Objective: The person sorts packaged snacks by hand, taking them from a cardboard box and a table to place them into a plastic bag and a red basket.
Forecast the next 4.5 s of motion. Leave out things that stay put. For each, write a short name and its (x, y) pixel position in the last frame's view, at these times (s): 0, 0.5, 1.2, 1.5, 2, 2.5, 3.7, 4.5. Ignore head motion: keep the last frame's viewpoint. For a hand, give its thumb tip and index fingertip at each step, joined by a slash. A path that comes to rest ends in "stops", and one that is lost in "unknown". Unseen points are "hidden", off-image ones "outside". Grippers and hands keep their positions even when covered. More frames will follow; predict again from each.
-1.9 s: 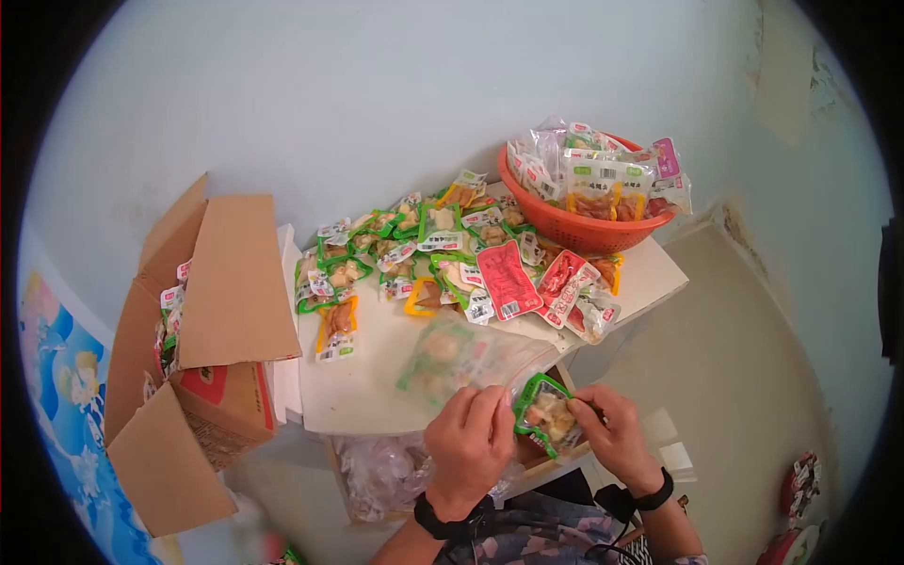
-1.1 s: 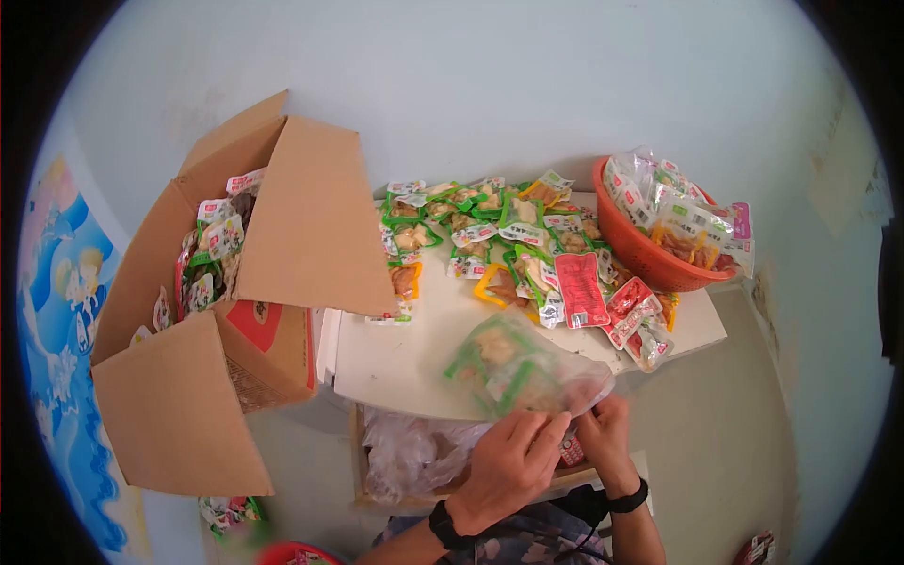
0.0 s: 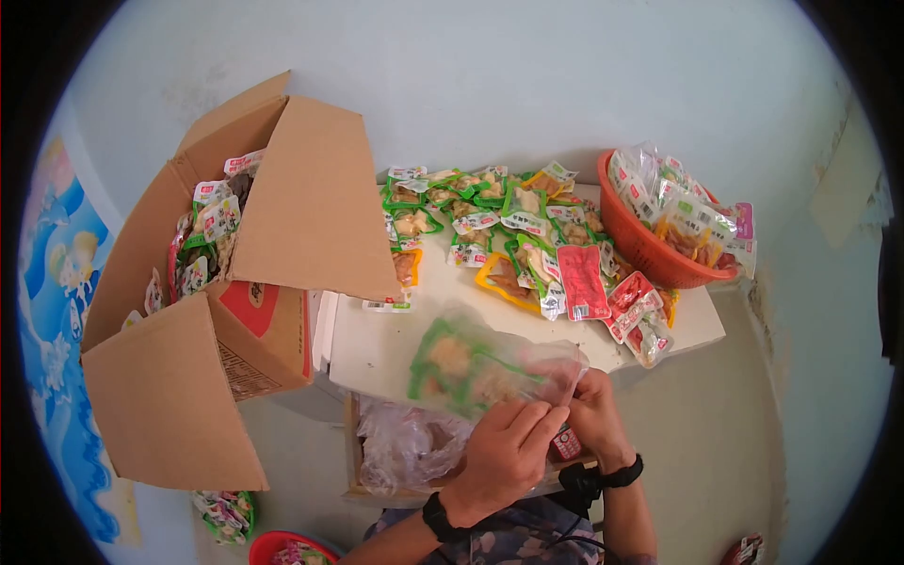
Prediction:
clear zip bag of green snack packets: (494, 369) (475, 384) (484, 382) (484, 377) (488, 371) (498, 369) (480, 339) (493, 339)
green-edged snack packet: (506, 384) (492, 384) (466, 391) (467, 388) (469, 387) hidden hidden hidden
left hand: (541, 429)/(563, 407) (415, 416)/(372, 344) (449, 427)/(420, 343) (465, 415)/(437, 350) (452, 415)/(436, 354) (476, 422)/(488, 357) (470, 310)/(458, 285) (512, 369)/(485, 311)
right hand: (539, 391)/(530, 359) (537, 380)/(518, 365) (502, 387)/(500, 366) (524, 366)/(511, 360) (507, 349)/(510, 348) (519, 347)/(523, 343) (557, 383)/(568, 342) (552, 380)/(548, 344)

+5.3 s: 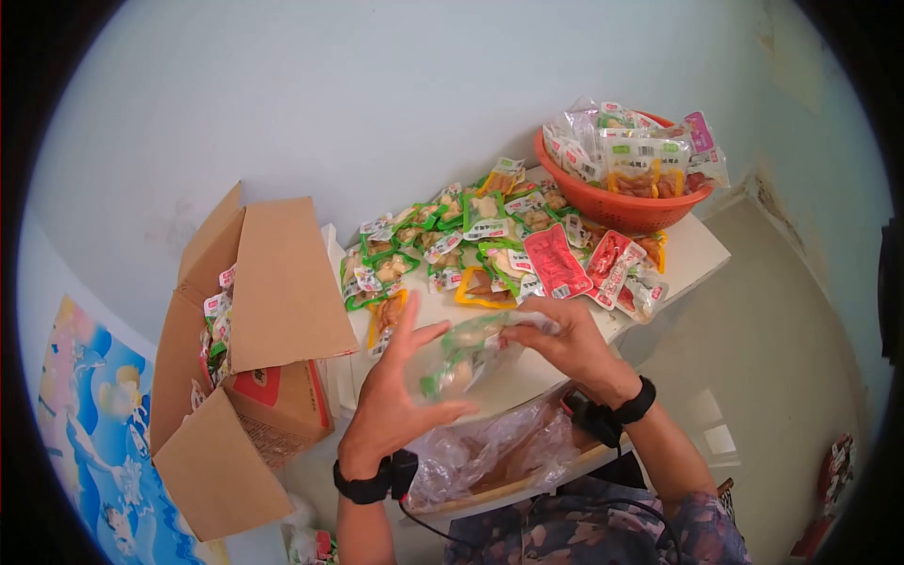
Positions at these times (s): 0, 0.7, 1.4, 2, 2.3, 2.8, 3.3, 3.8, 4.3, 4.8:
clear zip bag of green snack packets: (473, 353) (459, 359) (456, 368) (445, 362) (483, 350) (460, 326) (469, 324) (469, 326) (475, 334) (479, 348)
left hand: (472, 400)/(421, 298) (470, 405)/(445, 358) (459, 401)/(434, 364) (441, 399)/(411, 383) (491, 407)/(484, 388) (435, 365)/(412, 322) (424, 342)/(431, 320) (397, 311)/(404, 298) (405, 311)/(407, 296) (418, 331)/(420, 315)
right hand: (509, 333)/(509, 324) (490, 338)/(485, 320) (502, 333)/(488, 320) (536, 327)/(506, 320) (511, 325)/(499, 313) (488, 301)/(475, 299) (508, 299)/(493, 293) (507, 267)/(494, 273) (510, 277)/(513, 274) (524, 308)/(511, 308)

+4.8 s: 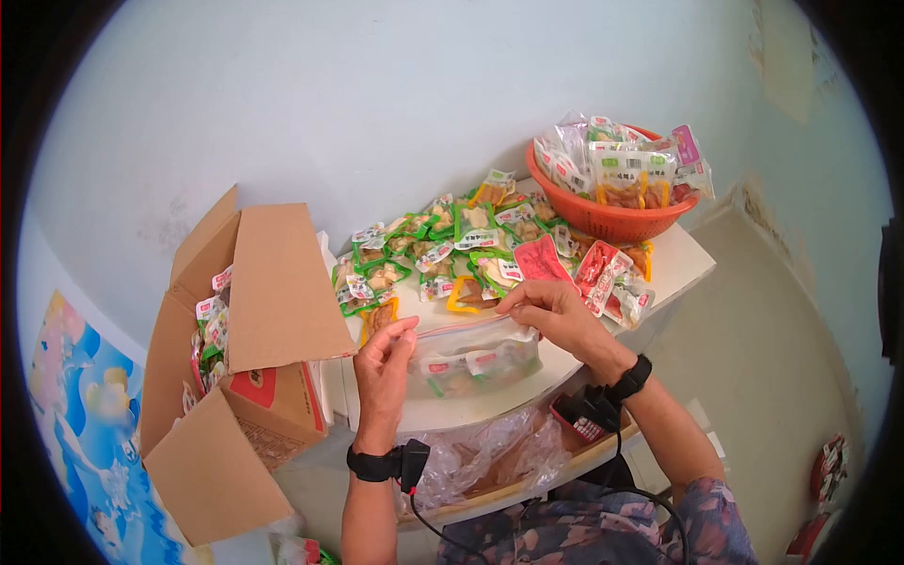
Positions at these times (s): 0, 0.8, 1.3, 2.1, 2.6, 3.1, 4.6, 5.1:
clear zip bag of green snack packets: (472, 353) (463, 369) (492, 364) (484, 353) (492, 355) (550, 132) (586, 145) (586, 145)
left hand: (412, 337)/(413, 321) (409, 348)/(403, 343) (480, 379)/(472, 343) (472, 362)/(455, 306) (480, 336)/(460, 346) (510, 111)/(489, 139) (563, 135)/(557, 128) (420, 416)/(419, 403)
right hand: (515, 314)/(503, 314) (513, 357)/(503, 341) (523, 342)/(513, 336) (518, 325)/(513, 330) (524, 310)/(513, 320) (532, 312)/(509, 325) (526, 328)/(511, 335) (521, 328)/(509, 335)

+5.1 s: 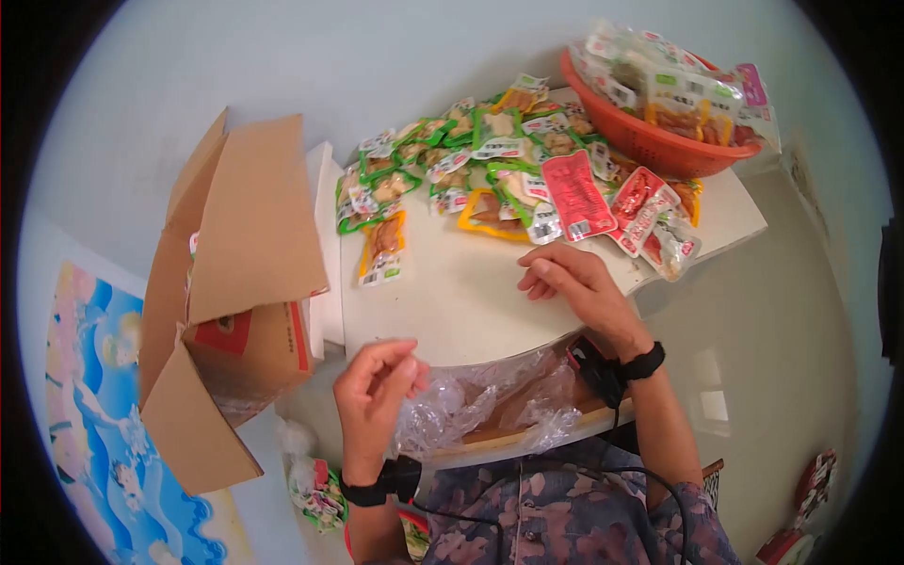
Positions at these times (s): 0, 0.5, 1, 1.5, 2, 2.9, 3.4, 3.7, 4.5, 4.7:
clear zip bag: hidden (516, 423) (477, 399) (492, 375) (477, 344) (475, 338) (454, 323) (424, 316) (411, 296) (406, 302)
left hand: (410, 362)/(411, 346) (535, 456)/(530, 432) (404, 381)/(414, 382) (416, 380)/(420, 372) (386, 360)/(400, 343) (418, 371)/(388, 329) (383, 364)/(358, 331) (489, 318)/(485, 301) (473, 298)/(479, 306) (472, 302)/(485, 310)
right hand: (541, 263)/(526, 268) (533, 266)/(523, 271) (582, 367)/(563, 301) (550, 340)/(541, 341) (565, 294)/(551, 311) (554, 316)/(556, 337) (533, 292)/(538, 293) (492, 292)/(499, 271) (482, 325)/(491, 300) (484, 322)/(491, 299)

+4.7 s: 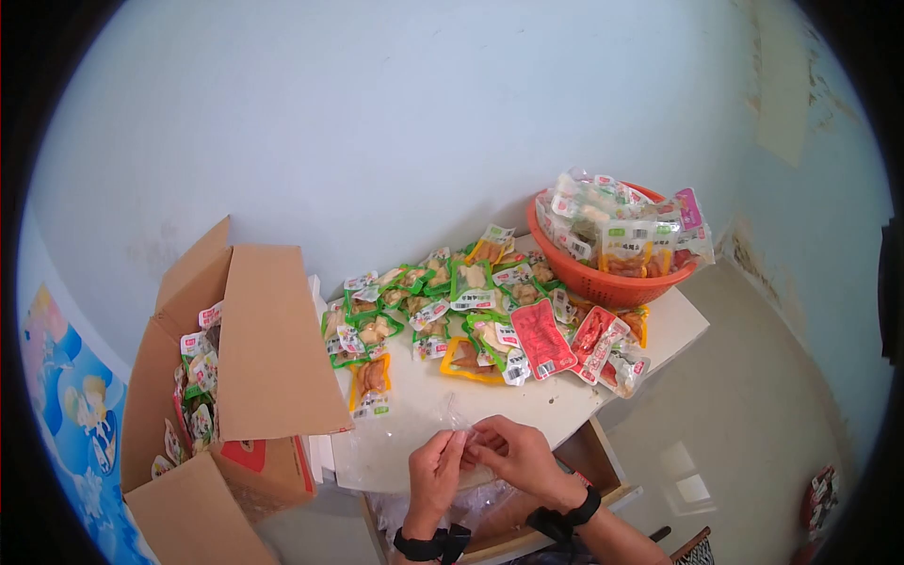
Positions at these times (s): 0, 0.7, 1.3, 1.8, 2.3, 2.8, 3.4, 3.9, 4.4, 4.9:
clear zip bag: (403, 435) (410, 442) (402, 446) (403, 444) (408, 443) (414, 440) (458, 463) (454, 442) (444, 481) (424, 443)
green-edged packet of pale snack: (493, 338) (492, 338) (552, 368) (553, 426) (542, 426) (545, 448) (523, 445) (471, 451) (446, 487) (437, 435)
left hand: (461, 435)/(471, 441) (469, 442)/(471, 442) (465, 441)/(464, 443) (471, 448)/(464, 443) (479, 451)/(470, 444) (479, 450)/(472, 444) (487, 436)/(485, 442) (530, 454)/(526, 457) (522, 445)/(516, 443) (518, 420)/(508, 411)
right hand: (472, 451)/(476, 431) (494, 382)/(509, 364) (542, 368)/(540, 366) (568, 447)/(580, 423) (568, 427)/(595, 399) (577, 443)/(580, 436) (567, 459)/(576, 448) (527, 460)/(530, 453) (513, 454)/(497, 443) (478, 439)/(475, 423)

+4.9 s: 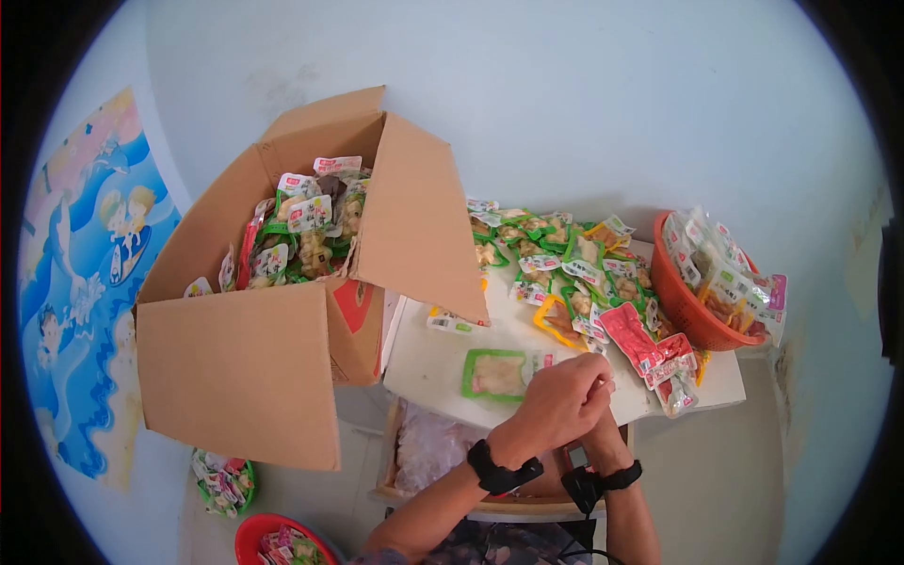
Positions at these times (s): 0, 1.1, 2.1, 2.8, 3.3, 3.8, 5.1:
green-edged packet of pale snack: (506, 374) (466, 368) stops
green-edged packet of pale snack: (585, 256) (585, 256) (583, 252) (622, 318) (590, 420) (592, 439) (596, 403)
left hand: (608, 388)/(602, 377) (519, 389)/(522, 366) (522, 390)/(522, 371) (537, 419)/(538, 370) (576, 426)/(568, 371) (575, 443)/(568, 397) (583, 394)/(592, 361)
right hand: (554, 393)/(554, 377) (565, 408)/(557, 411) (577, 275)/(584, 264) (647, 347)/(656, 329) (606, 478)/(638, 450) (608, 484)/(610, 457) (609, 401)/(603, 403)

